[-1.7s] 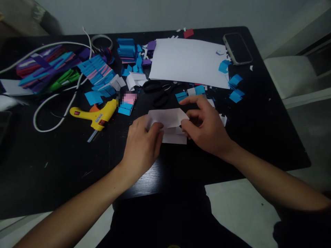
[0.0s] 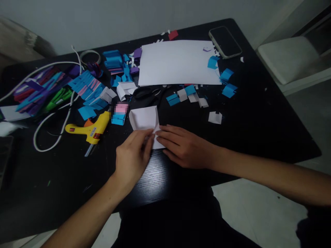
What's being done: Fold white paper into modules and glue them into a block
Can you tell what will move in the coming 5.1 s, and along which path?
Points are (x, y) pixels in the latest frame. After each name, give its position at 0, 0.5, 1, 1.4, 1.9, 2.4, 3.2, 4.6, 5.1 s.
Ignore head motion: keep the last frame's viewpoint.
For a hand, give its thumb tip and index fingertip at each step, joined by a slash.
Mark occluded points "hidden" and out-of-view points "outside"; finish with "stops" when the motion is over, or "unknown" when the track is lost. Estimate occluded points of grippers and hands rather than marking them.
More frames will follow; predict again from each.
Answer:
folded white paper: (147, 125) (147, 124) (146, 127) (146, 127) (144, 126) (142, 128) (142, 128) (142, 138) (144, 139)
left hand: (153, 137)/(154, 131) (153, 137)/(151, 129) (146, 132)/(143, 126) (149, 133)/(144, 122) (150, 137)/(150, 131) (151, 140)/(154, 135) (149, 143)/(153, 134) (146, 147)/(150, 136) (144, 148)/(151, 139)
right hand: (165, 150)/(156, 140) (165, 149)/(157, 138) (166, 150)/(155, 143) (166, 149)/(155, 142) (165, 150)/(155, 141) (165, 149)/(154, 139) (165, 149)/(155, 138) (160, 137)/(151, 125) (163, 140)/(152, 130)

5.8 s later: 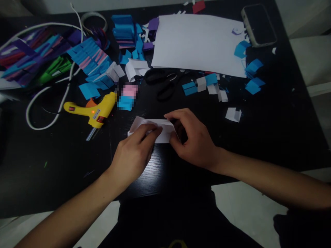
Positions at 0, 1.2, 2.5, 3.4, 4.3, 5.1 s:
left hand: (153, 138)/(162, 129) (153, 144)/(167, 131) (153, 148)/(166, 134) (149, 152)/(164, 136) (148, 155)/(162, 139) (144, 156)/(162, 138)
right hand: (174, 134)/(164, 119) (174, 131)/(165, 118) (171, 121)/(162, 110) (174, 142)/(166, 132) (168, 140)/(165, 123) (171, 144)/(162, 130)

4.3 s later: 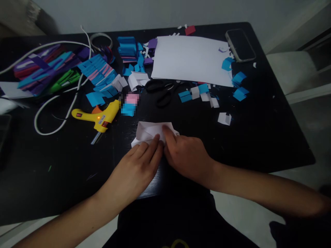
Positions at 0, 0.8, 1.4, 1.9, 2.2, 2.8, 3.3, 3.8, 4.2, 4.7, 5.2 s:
folded white paper: (155, 133) (155, 133) (155, 137) (159, 137) (158, 137) (158, 138) (157, 140) (158, 136) (158, 139) (156, 136) (154, 146)
left hand: (149, 157)/(162, 142) (146, 158)/(161, 141) (147, 133)/(150, 122) (147, 150)/(157, 137) (150, 154)/(158, 139) (145, 149)/(154, 138) (150, 144)/(148, 124) (160, 136)/(162, 136) (161, 138)/(160, 135) (155, 132)/(151, 131) (156, 136)/(157, 129)
right hand: (167, 143)/(164, 127) (170, 146)/(161, 133) (171, 145)/(161, 132) (166, 165)/(168, 166) (168, 140)/(161, 133) (171, 138)/(165, 129) (169, 139)/(164, 134) (165, 134)/(163, 129) (167, 131)/(163, 131) (167, 129)/(166, 127) (165, 137)/(161, 130)

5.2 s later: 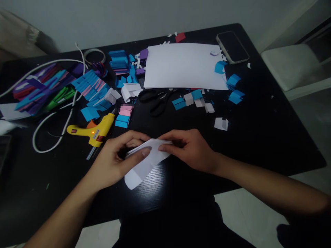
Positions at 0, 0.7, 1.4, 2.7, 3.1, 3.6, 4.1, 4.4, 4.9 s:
folded white paper: (147, 160) (150, 164) (148, 167) (148, 168) (148, 171) (151, 166) (154, 147) (155, 149) (156, 155)
left hand: (149, 150)/(151, 141) (152, 149)/(150, 148) (151, 149)/(150, 150) (150, 149)/(151, 150) (152, 149)/(152, 151) (152, 151)/(151, 151) (141, 142)/(142, 143) (144, 146)/(145, 143) (150, 150)/(150, 146)
right hand: (159, 149)/(155, 142) (159, 148)/(156, 148) (160, 149)/(159, 150) (161, 150)/(160, 147) (160, 148)/(160, 149) (158, 147)/(158, 147) (165, 137)/(165, 138) (162, 141)/(162, 142) (157, 152)/(156, 148)

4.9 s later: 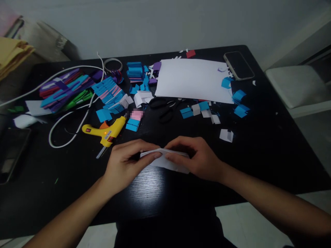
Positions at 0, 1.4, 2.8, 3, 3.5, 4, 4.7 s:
left hand: (158, 154)/(159, 150) (159, 152)/(161, 152) (153, 149)/(155, 150) (160, 152)/(161, 152) (157, 149)/(160, 146) (157, 150)/(159, 149) (158, 154)/(159, 155)

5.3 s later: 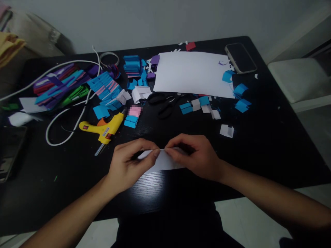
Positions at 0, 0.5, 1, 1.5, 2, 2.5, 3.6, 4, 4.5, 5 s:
folded white paper: (164, 160) (163, 156) (162, 157) (163, 152) (161, 149) (163, 142) (165, 150) (167, 161) (167, 159) (169, 169)
left hand: (157, 150)/(157, 151) (154, 148)/(155, 149) (153, 147)/(153, 149) (149, 143)/(149, 144) (147, 138)/(147, 140) (150, 139)/(148, 142) (157, 145)/(153, 141) (159, 151)/(157, 136) (160, 148)/(157, 149) (162, 150)/(162, 150)
right hand: (167, 151)/(166, 151) (168, 148)/(168, 147) (171, 146)/(170, 146) (172, 140)/(173, 141) (171, 141)/(172, 139) (170, 136)/(173, 135) (163, 157)/(165, 151) (165, 152)/(163, 142) (166, 145)/(168, 146) (165, 149)/(164, 151)

